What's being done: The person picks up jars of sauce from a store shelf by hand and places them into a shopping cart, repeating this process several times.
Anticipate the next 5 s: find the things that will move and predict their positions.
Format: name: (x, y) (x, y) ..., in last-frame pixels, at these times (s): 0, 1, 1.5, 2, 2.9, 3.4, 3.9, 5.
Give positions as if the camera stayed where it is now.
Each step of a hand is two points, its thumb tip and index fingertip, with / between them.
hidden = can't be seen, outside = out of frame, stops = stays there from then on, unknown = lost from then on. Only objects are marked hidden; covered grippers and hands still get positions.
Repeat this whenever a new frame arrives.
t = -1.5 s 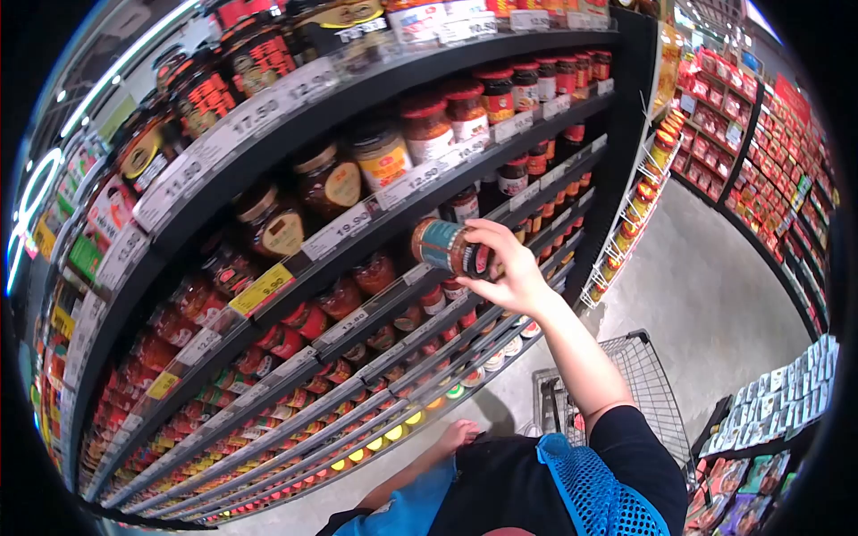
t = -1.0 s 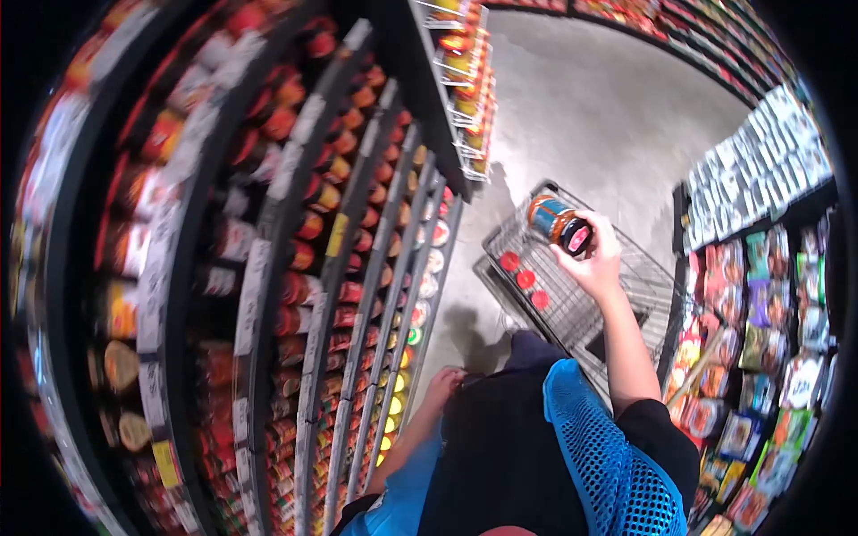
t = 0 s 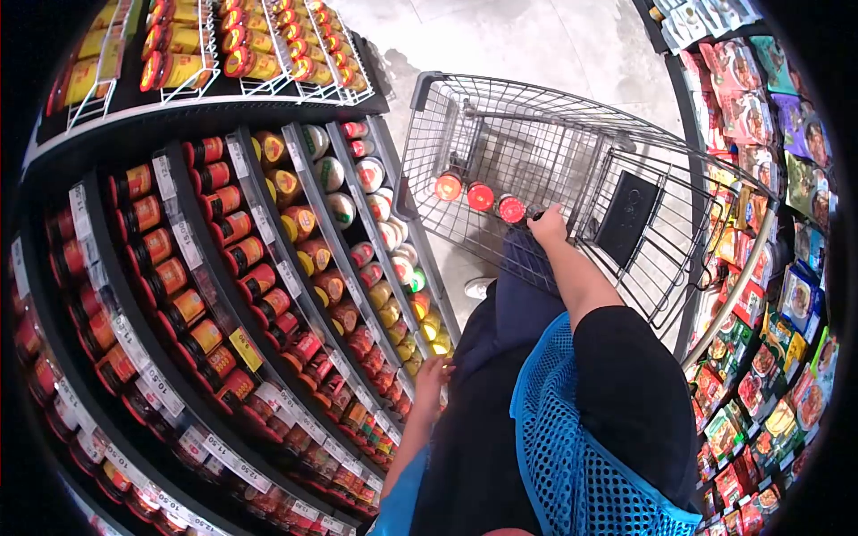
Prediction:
black-lidded jar of orange chili sauce: (273, 473) (273, 473) (273, 473) (281, 473) (278, 479) (291, 482) (346, 420) (560, 225)
left hand: (440, 360)/(445, 356) (417, 381)/(423, 373) (372, 423)/(372, 412) (349, 491)/(344, 481) (332, 495)/(329, 485) (332, 477)/(328, 468) (335, 453)/(343, 441) (431, 354)/(447, 341)
right hand: (530, 222)/(559, 208) (508, 178)/(502, 182) (277, 505)/(269, 506) (295, 535)/(279, 531) outside outside (342, 518)/(301, 535) (559, 240)/(579, 225)

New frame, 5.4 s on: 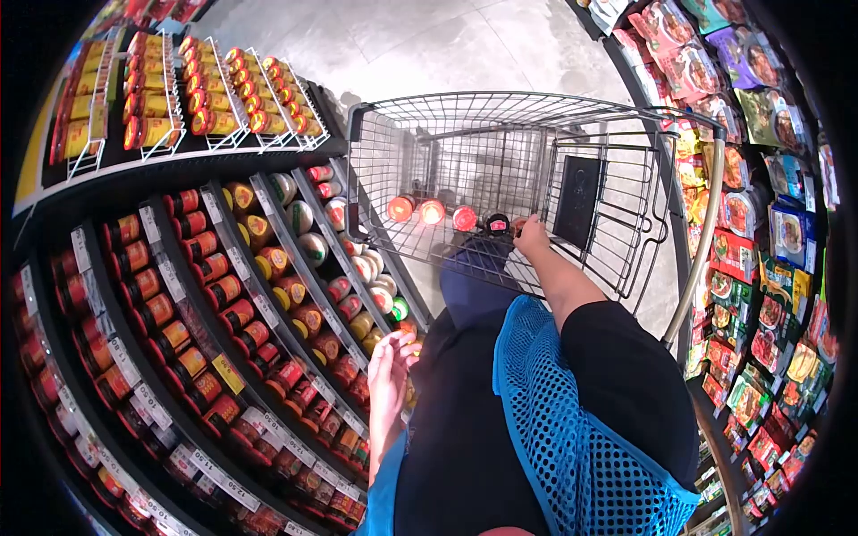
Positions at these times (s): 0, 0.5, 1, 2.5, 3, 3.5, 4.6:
red-label jar with red and yellow lid: outside outside outside outside outside outside (307, 522)
left hand: (386, 346)/(401, 333) (398, 342)/(411, 331) (397, 344)/(410, 332) outside/(348, 534) outside/(360, 535) outside/(353, 531) (327, 497)/(321, 487)
right hand: (516, 239)/(533, 222) (515, 235)/(535, 220) (513, 243)/(535, 221) outside outside outside outside

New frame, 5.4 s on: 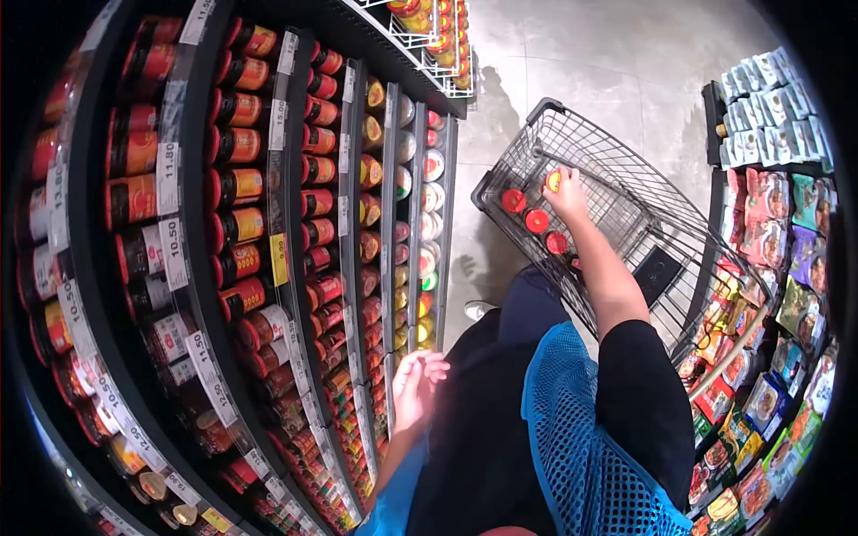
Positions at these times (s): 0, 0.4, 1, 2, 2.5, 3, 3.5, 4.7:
red-label jar with red and yellow lid: (554, 182) (533, 179) (534, 183) (500, 394) stops
wire shopping cart: (610, 234) (610, 234) (610, 234) (579, 266) (589, 310) (574, 366) (561, 420) (537, 407)
left hand: (415, 362)/(427, 352) (426, 353)/(434, 341) (423, 343)/(432, 328) (392, 418)/(402, 407) (413, 485)/(419, 477) (444, 512)/(450, 505) (425, 522)/(430, 517) (395, 507)/(400, 502)
right hand: (548, 190)/(561, 168) (532, 187)/(534, 163) (532, 191)/(531, 164) (551, 316)/(568, 291) (552, 337)/(562, 310) (539, 392)/(549, 371) (528, 437)/(538, 427) (481, 428)/(487, 414)

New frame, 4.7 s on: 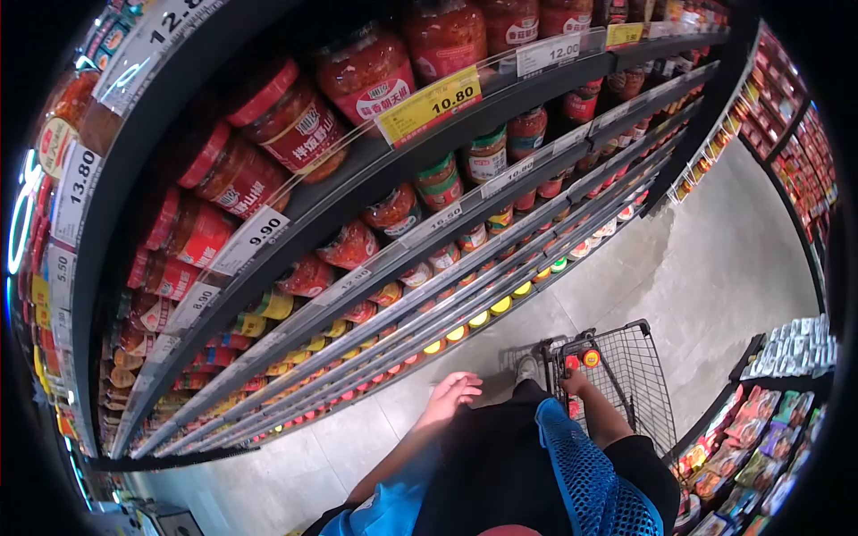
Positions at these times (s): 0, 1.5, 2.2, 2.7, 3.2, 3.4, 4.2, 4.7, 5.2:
wire shopping cart: (614, 395) (594, 438) stops
jar with green and yellow lid: (438, 182) (423, 194) (436, 202) (479, 237) (626, 395) (600, 407) (576, 391) stops
left hand: (464, 378)/(474, 375) (436, 386)/(448, 385) (444, 385)/(457, 383) (460, 384)/(471, 385) (482, 392)/(489, 394) (499, 392)/(503, 395) (506, 390)/(506, 394) (505, 395)/(506, 397) (485, 397)/(488, 398)
right hand: (558, 382)/(566, 377) (421, 192)/(418, 154) (442, 223)/(442, 159) (502, 270)/(519, 201) (618, 404)/(645, 389) (596, 406)/(613, 408) (572, 392)/(587, 394) stops

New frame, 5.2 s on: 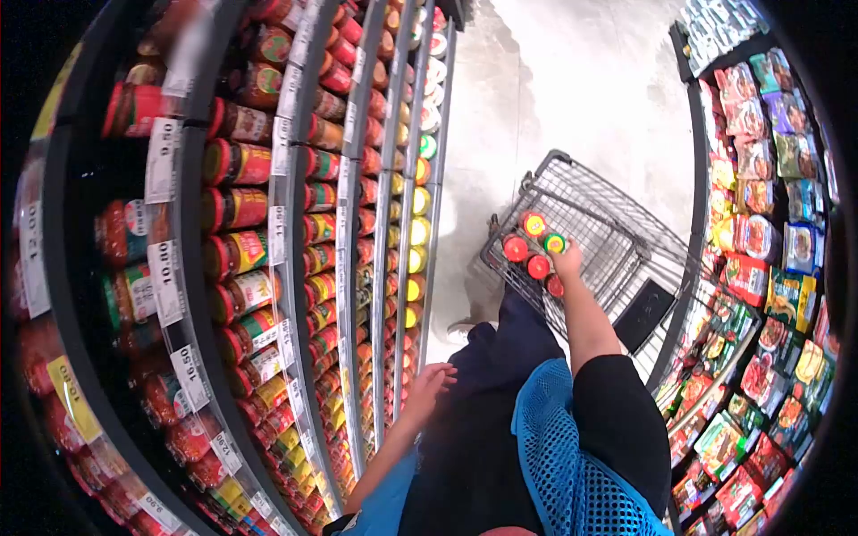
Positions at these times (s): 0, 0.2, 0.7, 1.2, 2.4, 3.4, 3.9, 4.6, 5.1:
black-lidded jar of red chili sauce: (192, 444) (192, 444) (192, 444) (192, 444) (192, 444) (186, 471) (197, 488) (607, 256) (578, 260)
left hand: (443, 372)/(451, 365) (440, 381)/(448, 375) (452, 369)/(460, 363) (451, 370)/(458, 365) (364, 420)/(370, 405) (367, 406)/(373, 393) (378, 398)/(386, 386) (419, 366)/(428, 360) (443, 353)/(449, 350)
right hand: (548, 250)/(569, 236) (543, 249)/(566, 239) (544, 246)/(565, 238) (544, 247)/(570, 239) (203, 490)/(172, 474) (194, 483)/(160, 471) (224, 496)/(177, 502) (594, 259)/(618, 242) (575, 269)/(589, 256)

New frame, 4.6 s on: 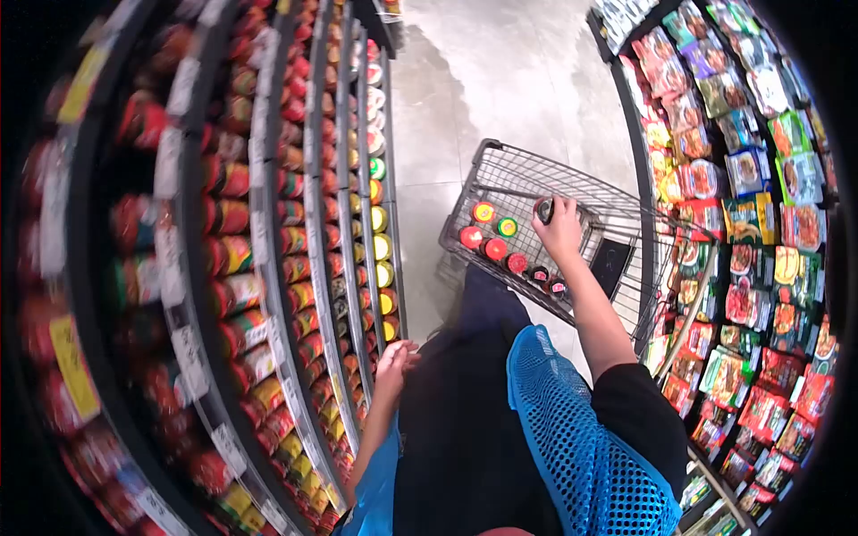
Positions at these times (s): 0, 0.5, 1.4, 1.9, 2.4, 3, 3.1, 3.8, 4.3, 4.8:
black-lidded jar of red chili sauce: (548, 212) (532, 235) (525, 238) (503, 288) hidden hidden hidden hidden hidden hidden
yellow-label jar with red and yellow lid: (238, 498) (238, 498) (238, 498) (238, 498) (238, 498) (240, 499) (239, 497) (239, 497) (245, 500) (263, 513)
left hand: (402, 348)/(409, 343) (423, 336)/(428, 334) (425, 336)/(429, 334) (378, 370)/(380, 360) (291, 504)/(284, 490) (300, 504)/(291, 492) (300, 502)/(290, 490) (292, 503)/(287, 490) (296, 482)/(287, 469) (295, 455)/(286, 434)
right hand: (537, 217)/(554, 196) (530, 243)/(540, 229) (520, 244)/(533, 232) (479, 206)/(492, 188) (257, 530)/(231, 534) (235, 526)/(220, 522) (235, 525)/(220, 521) (254, 524)/(214, 528) (258, 522)/(224, 535) outside

